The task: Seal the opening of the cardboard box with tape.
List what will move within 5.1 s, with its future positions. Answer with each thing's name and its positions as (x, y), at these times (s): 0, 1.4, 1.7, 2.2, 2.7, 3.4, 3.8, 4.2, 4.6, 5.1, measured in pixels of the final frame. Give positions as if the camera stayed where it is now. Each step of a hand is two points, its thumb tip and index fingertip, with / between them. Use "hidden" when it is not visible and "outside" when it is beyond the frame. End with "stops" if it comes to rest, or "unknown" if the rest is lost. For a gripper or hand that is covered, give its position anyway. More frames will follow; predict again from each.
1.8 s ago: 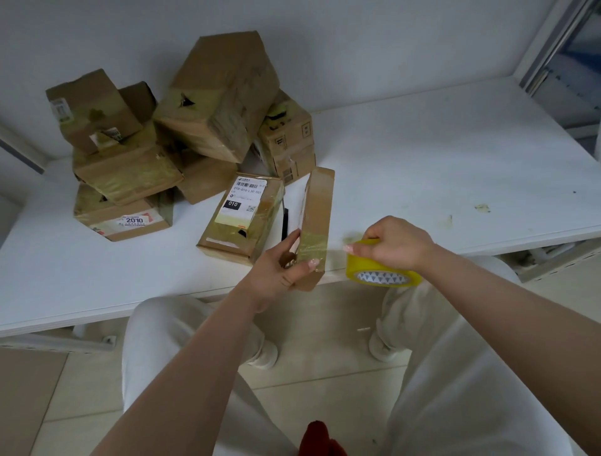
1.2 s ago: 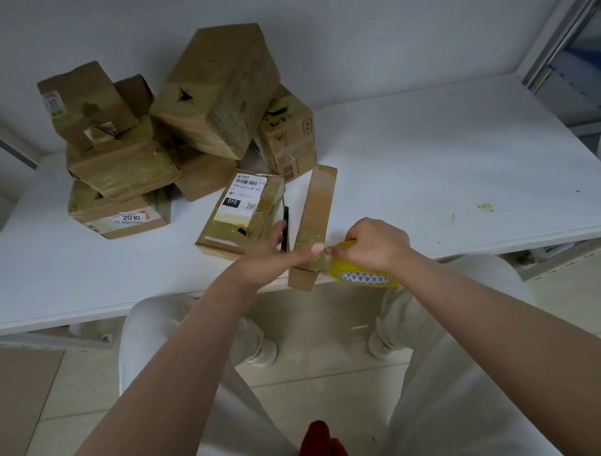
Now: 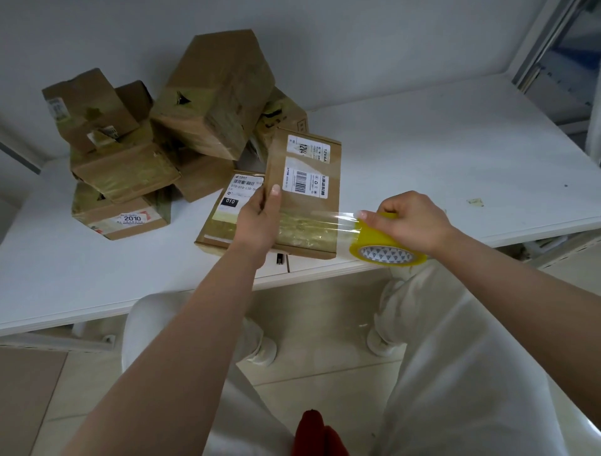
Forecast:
flat cardboard box with two white labels: (302, 193) (330, 203) (341, 214) stops
yellow tape roll: (387, 246) (409, 258) (405, 256) (403, 257) (412, 258) (434, 261) (433, 262) (451, 256) (441, 256) (443, 257)
thin black pen-like cutter: (280, 258) hidden hidden (289, 230) (312, 216) (361, 242) (370, 246) (362, 228) (366, 222) (358, 218)
left hand: (275, 183)/(278, 185) (303, 190)/(305, 198) (285, 205)/(285, 213) (285, 254)/(273, 238) (305, 221)/(310, 226) (357, 244)/(355, 255) (365, 245)/(362, 249) (367, 230)/(353, 234) (374, 244)/(353, 228) (382, 249)/(351, 226)
right hand: (356, 208)/(377, 226) (364, 231)/(380, 228) (361, 230)/(375, 234) (361, 232)/(375, 238) (376, 230)/(375, 235) (391, 233)/(400, 239) (391, 231)/(396, 237) (413, 222)/(419, 223) (408, 223)/(408, 227) (406, 219)/(401, 225)

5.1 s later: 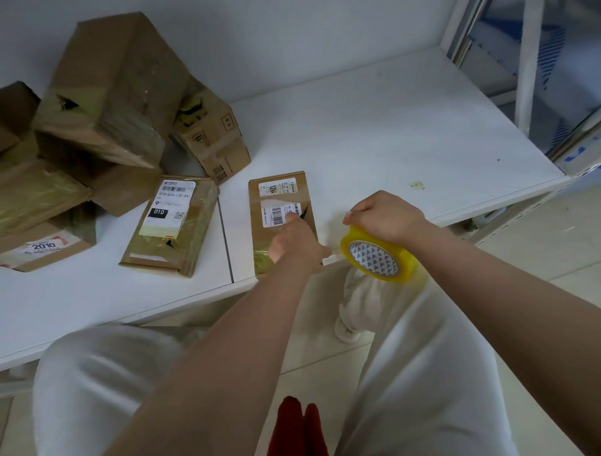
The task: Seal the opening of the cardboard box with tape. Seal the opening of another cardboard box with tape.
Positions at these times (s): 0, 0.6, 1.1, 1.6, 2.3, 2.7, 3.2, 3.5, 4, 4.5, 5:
flat cardboard box with two white labels: (281, 217) (281, 217) (281, 217) (281, 217) (281, 217) (281, 217) (281, 217) (275, 215) (276, 175) (287, 149) (268, 128)
yellow tape roll: (377, 255) (366, 261) (360, 258) (356, 244) (388, 212) (386, 211) (381, 208) stops
thin black pen-like cutter: (302, 214) (210, 251) stops
left hand: (327, 246)/(294, 225) (289, 246)/(269, 213) (306, 210)/(301, 219) (327, 201)/(316, 213) (333, 200)/(315, 197) (333, 195)/(303, 171) (260, 219)/(240, 205) (255, 235)/(238, 235) (252, 185)/(247, 194) (241, 162)/(236, 163) (79, 131)/(113, 165)
right hand: (344, 215)/(341, 220) (333, 219)/(330, 223) (327, 213)/(324, 220) (341, 219)/(337, 208) (357, 187)/(368, 192) (357, 184)/(367, 189) (345, 167)/(355, 161) (299, 225)/(310, 231) (299, 182)/(303, 198) (308, 150)/(312, 157) (234, 157)/(248, 157)

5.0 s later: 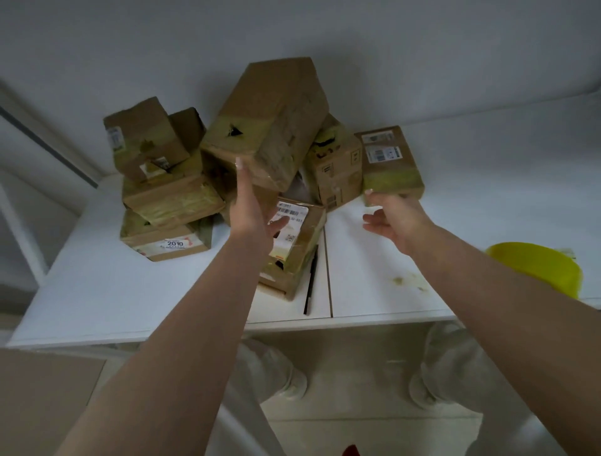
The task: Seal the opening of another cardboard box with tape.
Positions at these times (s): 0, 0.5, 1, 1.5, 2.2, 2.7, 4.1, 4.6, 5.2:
yellow tape roll: (537, 268) (537, 268) (537, 268) (537, 268) (537, 268) (537, 268) (537, 268) (537, 268) (512, 286)
large brown cardboard box with torn tape: (267, 124) (265, 121) (365, 200) (378, 264) (376, 259) stops
left hand: (245, 157)/(250, 186) (260, 137)/(267, 164) (346, 254)/(330, 243) (397, 309)/(377, 311) (374, 311)/(354, 276) (396, 323)/(390, 275) (367, 323)/(368, 271) (393, 293)/(389, 251) (392, 279)/(384, 241)
right hand: (362, 194)/(371, 194) (345, 195)/(351, 204) (428, 218)/(412, 234) (419, 255)/(415, 275) (415, 265)/(412, 255) (419, 263)/(417, 271) (396, 328)/(379, 287) (484, 248)/(482, 236) (479, 259)/(485, 259)

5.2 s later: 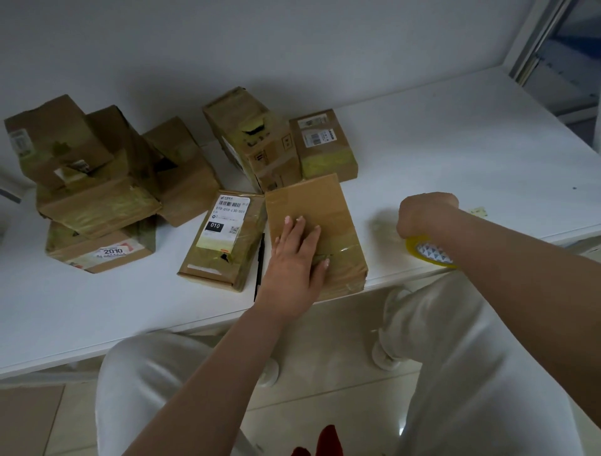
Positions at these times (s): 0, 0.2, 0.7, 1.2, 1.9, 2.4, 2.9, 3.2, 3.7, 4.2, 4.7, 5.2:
yellow tape roll: (433, 246) (439, 261) (481, 284) hidden (394, 321) (377, 296) (375, 297) (386, 305) (383, 282) (392, 291) (405, 310) (409, 303)
thin black pen-like cutter: (259, 266) (259, 266) (259, 266) (259, 266) (259, 266) (259, 266) (259, 266) (259, 266) (261, 247) (256, 253) (301, 244) (338, 246)
left hand: (325, 254)/(316, 220) (327, 255)/(317, 221) (318, 248)/(313, 217) (280, 203)/(302, 219) (306, 249)/(291, 257) (306, 251)/(269, 239) (367, 302)/(336, 233) (367, 303)/(335, 233) (260, 265)/(257, 262) (253, 271)/(257, 274) (287, 248)/(301, 263) (330, 246)/(322, 265)
right hand: (406, 226)/(411, 226) (407, 257)/(415, 245) (414, 233)/(421, 232) (366, 202)/(368, 205) (345, 246)/(361, 236) (338, 247)/(358, 236) (333, 244)/(352, 235) (356, 240)/(372, 234) (350, 239)/(359, 234) (355, 237)/(361, 236) (357, 236)/(364, 233) (355, 230)/(362, 227)

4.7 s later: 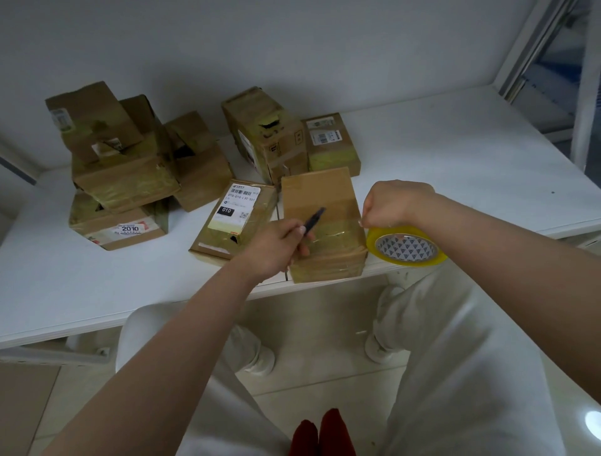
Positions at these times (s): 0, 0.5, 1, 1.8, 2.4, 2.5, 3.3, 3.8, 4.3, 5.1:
yellow tape roll: (407, 244) (407, 245) (433, 247) (418, 247) (376, 263) (364, 261) (411, 228) (408, 237) (409, 237) (402, 249)
thin black pen-like cutter: (312, 222) (345, 227) (348, 226) (314, 205) (280, 229) (271, 223) (260, 227) (270, 240) (275, 244) (312, 233)
left hand: (299, 225)/(310, 240) (335, 228)/(327, 246) (335, 225)/(329, 241) (324, 203)/(318, 217) (317, 225)/(310, 240) (307, 221)/(299, 238) (274, 224)/(271, 240) (280, 235)/(285, 247) (282, 238)/(286, 262) (353, 222)/(311, 201)
right hand: (361, 218)/(366, 218) (359, 213)/(365, 212) (392, 219)/(400, 220) (376, 211)/(378, 213) (327, 226)/(330, 230) (323, 219)/(332, 233) (363, 204)/(380, 205) (367, 213)/(381, 216) (367, 213)/(381, 214) (378, 226)/(385, 234)

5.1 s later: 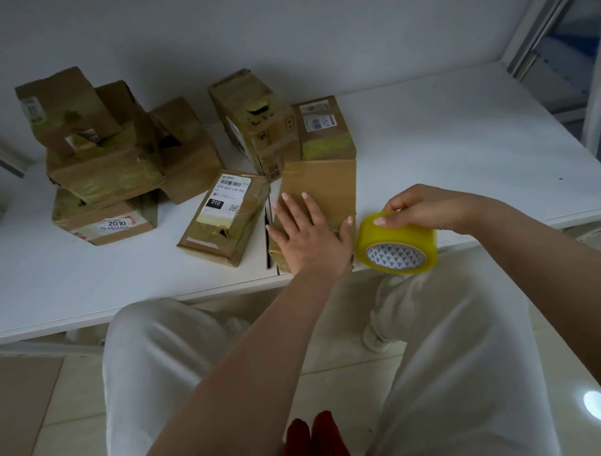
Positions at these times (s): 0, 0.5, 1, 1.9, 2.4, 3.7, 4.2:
yellow tape roll: (395, 244) (414, 260) (393, 216) (418, 231) (389, 252) (392, 211) (400, 239)
left hand: (345, 215)/(301, 193) (358, 228)/(300, 190) (320, 209)/(310, 207) (339, 258)/(295, 182) (364, 240)/(306, 182) (330, 259)/(288, 193) (346, 251)/(295, 190)
right hand: (370, 220)/(377, 228) (376, 235)/(395, 244) (355, 180)/(355, 182) (360, 207)/(394, 214) (346, 226)/(372, 237) (339, 182)/(379, 191) (364, 209)/(384, 221)

